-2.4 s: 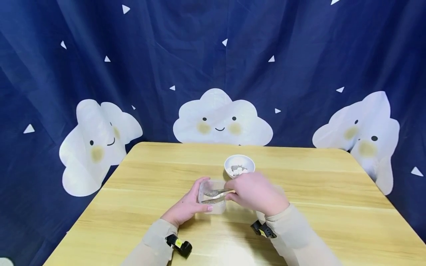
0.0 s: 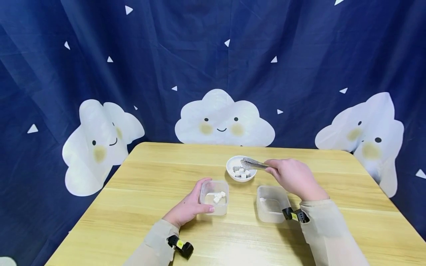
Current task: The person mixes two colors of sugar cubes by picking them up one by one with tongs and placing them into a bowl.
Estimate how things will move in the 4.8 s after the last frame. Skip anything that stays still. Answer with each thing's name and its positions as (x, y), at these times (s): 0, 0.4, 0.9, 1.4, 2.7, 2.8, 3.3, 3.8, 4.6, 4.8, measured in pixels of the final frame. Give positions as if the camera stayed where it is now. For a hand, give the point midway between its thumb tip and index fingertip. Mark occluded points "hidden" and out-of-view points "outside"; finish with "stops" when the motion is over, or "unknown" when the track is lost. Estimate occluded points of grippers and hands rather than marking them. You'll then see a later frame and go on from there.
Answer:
metal tongs: (256, 165) (257, 164) (254, 164) (238, 176) (218, 194) (218, 193) (219, 195) (220, 193) (240, 172) (247, 169)
right hand: (265, 168) (266, 168) (262, 168) (248, 180) (227, 194) (227, 194) (228, 197) (228, 196) (250, 175) (256, 172)

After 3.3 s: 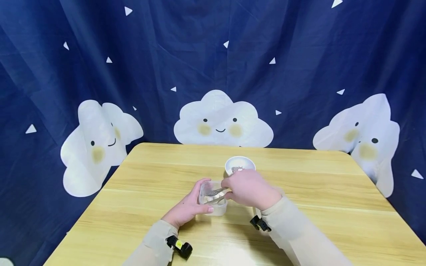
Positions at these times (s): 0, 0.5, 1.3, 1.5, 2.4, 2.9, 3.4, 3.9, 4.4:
metal tongs: (218, 195) (219, 193) (239, 172) (246, 169) (244, 166) (230, 178) (221, 187) (220, 190) (220, 190)
right hand: (226, 197) (227, 196) (249, 175) (254, 172) (255, 173) (242, 182) (231, 190) (229, 192) (229, 193)

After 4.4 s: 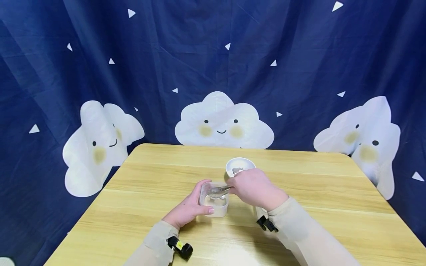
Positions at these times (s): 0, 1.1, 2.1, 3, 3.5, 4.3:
metal tongs: (221, 191) (238, 172) (258, 166) (258, 166) (244, 172) (223, 191)
white sugar cube: (212, 194) (226, 173) hidden hidden hidden hidden
right hand: (230, 194) (251, 176) (270, 171) (270, 172) (255, 177) (232, 191)

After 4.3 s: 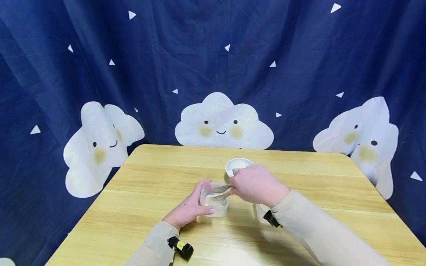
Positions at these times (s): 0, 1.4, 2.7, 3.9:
metal tongs: (223, 191) (216, 192) (242, 164) (274, 165)
white sugar cube: hidden (208, 196) (233, 165) hidden
right hand: (232, 191) (225, 192) (251, 167) (281, 170)

